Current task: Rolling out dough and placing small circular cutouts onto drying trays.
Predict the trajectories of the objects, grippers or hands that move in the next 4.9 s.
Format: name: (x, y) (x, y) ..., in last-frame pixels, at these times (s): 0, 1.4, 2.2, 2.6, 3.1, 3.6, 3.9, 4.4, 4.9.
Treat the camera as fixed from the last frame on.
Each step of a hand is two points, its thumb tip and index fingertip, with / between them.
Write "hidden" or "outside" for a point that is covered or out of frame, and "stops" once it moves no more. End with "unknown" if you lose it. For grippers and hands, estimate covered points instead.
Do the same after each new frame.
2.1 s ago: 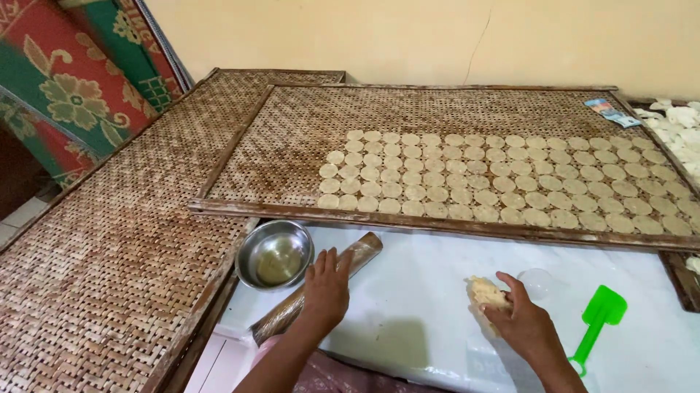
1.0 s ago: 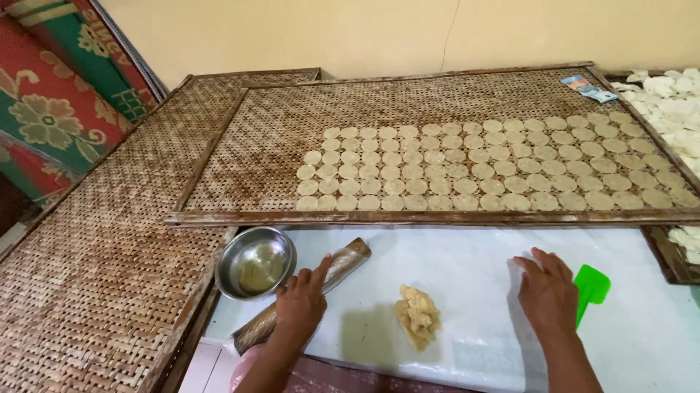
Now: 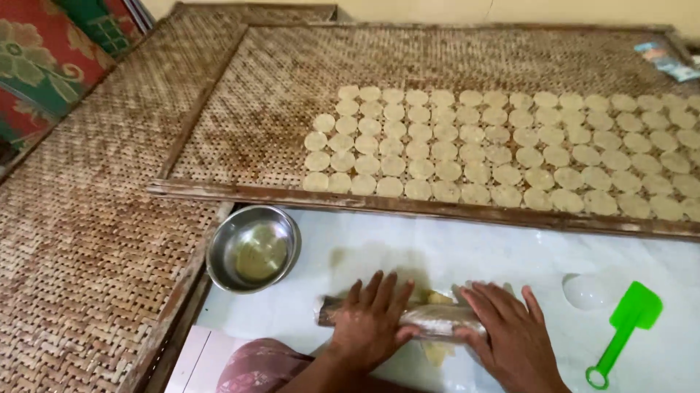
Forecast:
plastic-wrapped wooden rolling pin: (407, 318) (414, 307) (411, 333) (434, 279) (511, 239) (516, 240) (515, 243) (480, 251) (415, 328)
piece of yellow dough: (437, 336) (437, 336) (437, 336) (435, 350) (433, 316) (441, 328) (437, 327) (443, 337) (441, 314)
left hand: (417, 332)/(408, 281) (417, 309)/(396, 273) (388, 354)/(398, 312) (396, 351)/(414, 343) (429, 268)/(429, 256) (428, 306)/(438, 283) (428, 292)/(431, 292) (420, 343)/(428, 326) (419, 316)/(410, 298)
right hand: (460, 332)/(466, 288) (477, 291)/(484, 262) (474, 358)/(470, 300) (475, 334)/(487, 293) (515, 301)/(532, 282) (520, 302)/(532, 282) (519, 305)/(536, 287) (497, 320)/(518, 290) (470, 375)/(465, 320)

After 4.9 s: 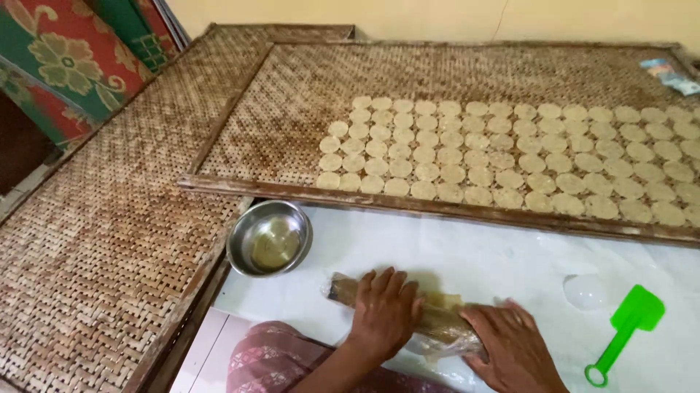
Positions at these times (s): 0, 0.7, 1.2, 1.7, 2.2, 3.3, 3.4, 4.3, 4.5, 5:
plastic-wrapped wooden rolling pin: (416, 314) (422, 279) (420, 256) (418, 301) (418, 325) (419, 317) (419, 313) (418, 268) (418, 259) (423, 284)
left hand: (419, 302)/(411, 286) (422, 263)/(422, 223) (420, 222)/(421, 184) (425, 292)/(409, 270) (409, 344)/(408, 313) (426, 327)/(410, 299) (428, 321)/(410, 293) (397, 251)/(400, 236) (398, 229)/(408, 207) (416, 275)/(403, 241)
right hand: (467, 360)/(463, 308) (458, 281)/(459, 248) (458, 234)/(463, 201) (458, 296)/(463, 259) (474, 337)/(468, 300) (469, 313)/(470, 294) (471, 305)/(466, 285) (463, 235)/(463, 230) (464, 225)/(466, 226) (470, 266)/(468, 246)

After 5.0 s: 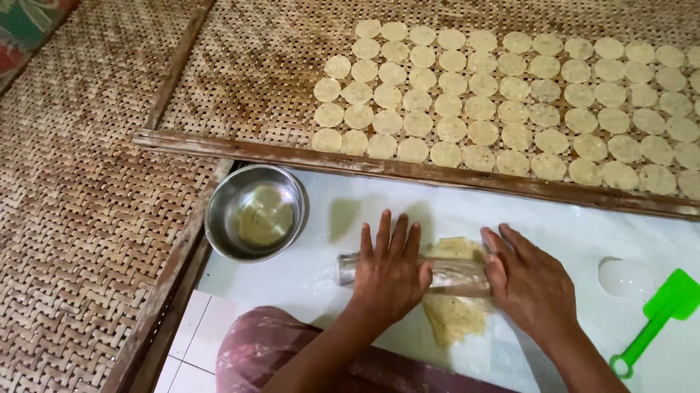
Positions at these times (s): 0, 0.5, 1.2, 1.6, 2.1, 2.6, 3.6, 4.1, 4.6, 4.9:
plastic-wrapped wooden rolling pin: (433, 275) (431, 311) (429, 290) (405, 279) (396, 277) (395, 284) (401, 392) (419, 343) (411, 297) (415, 278)
piece of yellow dough: (456, 300) (456, 300) (456, 300) (460, 308) (457, 299) (460, 304) (460, 304) (454, 279) (453, 273) (453, 273)
left hand: (427, 266)/(412, 225) (425, 333)/(412, 285) (405, 299)/(420, 266) (391, 301)/(395, 253) (386, 301)/(386, 250) (383, 303)/(388, 259) outside/(426, 377) (412, 362)/(423, 324) (433, 328)/(430, 268) (436, 282)/(437, 227)
right hand: (491, 257)/(489, 230) (498, 331)/(519, 289) (521, 368)/(538, 339) (469, 370)/(469, 347) (474, 331)/(475, 315) (521, 285)/(517, 278) (478, 381)/(464, 359) (494, 320)/(474, 291) (472, 297)/(473, 266) (477, 263)/(472, 231)

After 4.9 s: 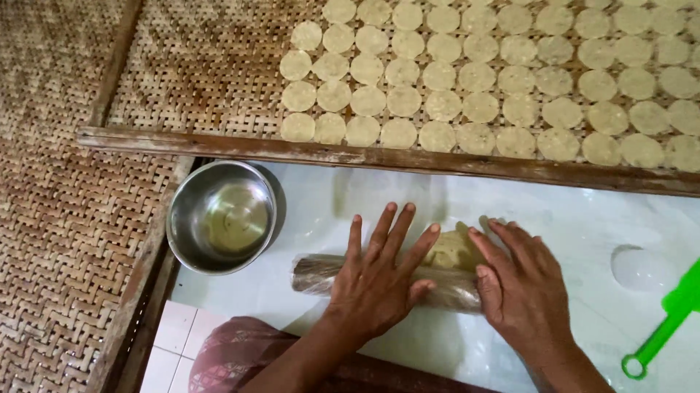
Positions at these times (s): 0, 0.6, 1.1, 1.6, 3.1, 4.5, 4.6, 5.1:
plastic-wrapped wooden rolling pin: (410, 284) (415, 266) (412, 343) outside outside outside outside (439, 353)
piece of yellow dough: (452, 257) (452, 257) (452, 257) (460, 282) (435, 290) (473, 318) (463, 305) (463, 305)
left hand: (434, 287)/(434, 225) (430, 247)/(426, 190) (404, 359)/(422, 324) outside outside outside outside (438, 370)/(462, 347)
right hand: (482, 266)/(476, 228) (487, 228)/(483, 208) (496, 337)/(487, 298) (466, 266)/(461, 246) (450, 289)/(442, 275) (515, 324)/(515, 308) (519, 327)/(516, 311) outside/(498, 336)

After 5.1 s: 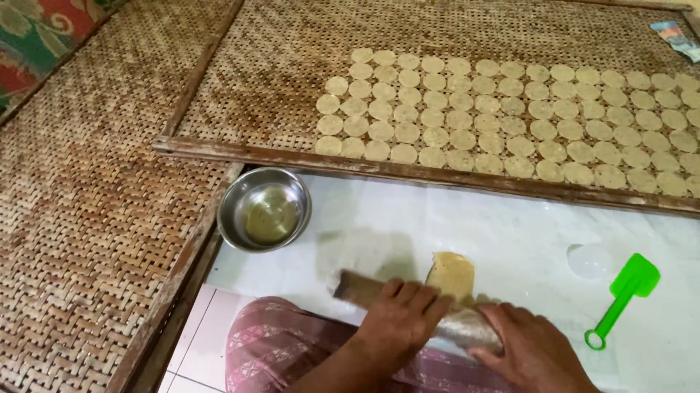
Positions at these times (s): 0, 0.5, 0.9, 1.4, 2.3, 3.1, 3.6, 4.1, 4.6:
plastic-wrapped wooden rolling pin: (429, 314) (440, 273) (441, 240) (437, 254) (423, 287) (430, 275) (430, 257) (427, 283) (426, 291)
left hand: (429, 322)/(447, 295) (440, 278)/(438, 228) (438, 217)/(439, 178) (435, 240)/(429, 203) (432, 320)/(428, 272) (437, 273)/(440, 228) (434, 231)/(435, 187) (427, 277)/(418, 238) (427, 297)/(420, 253)
right hand: (470, 357)/(474, 306) (468, 292)/(476, 246) (482, 228)/(476, 210) (477, 247)/(475, 221) (470, 331)/(476, 285) (465, 274)/(469, 237) (469, 232)/(475, 199) (468, 273)/(471, 238) (475, 295)/(488, 259)

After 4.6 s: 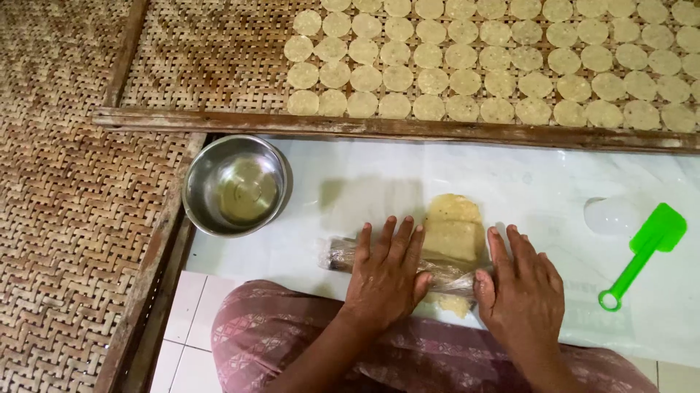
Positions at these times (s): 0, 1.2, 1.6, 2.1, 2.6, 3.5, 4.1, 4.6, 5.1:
plastic-wrapped wooden rolling pin: (427, 270) (420, 220) (422, 222) (420, 269) (419, 287) (421, 279) (412, 250) (412, 237) (423, 259)
left hand: (428, 275)/(418, 228) (430, 197)/(429, 149) (436, 202)/(423, 152) (425, 272)/(403, 232) (397, 306)/(411, 258) (420, 275)/(410, 222) (406, 227)/(416, 179) (392, 196)/(419, 152) (411, 232)/(411, 178)
right hand: (480, 271)/(495, 232) (470, 192)/(477, 155) (471, 191)/(485, 152) (473, 268)/(494, 229) (479, 324)/(471, 264) (466, 287)/(476, 245) (468, 231)/(466, 198) (475, 204)/(471, 177) (479, 240)/(481, 207)

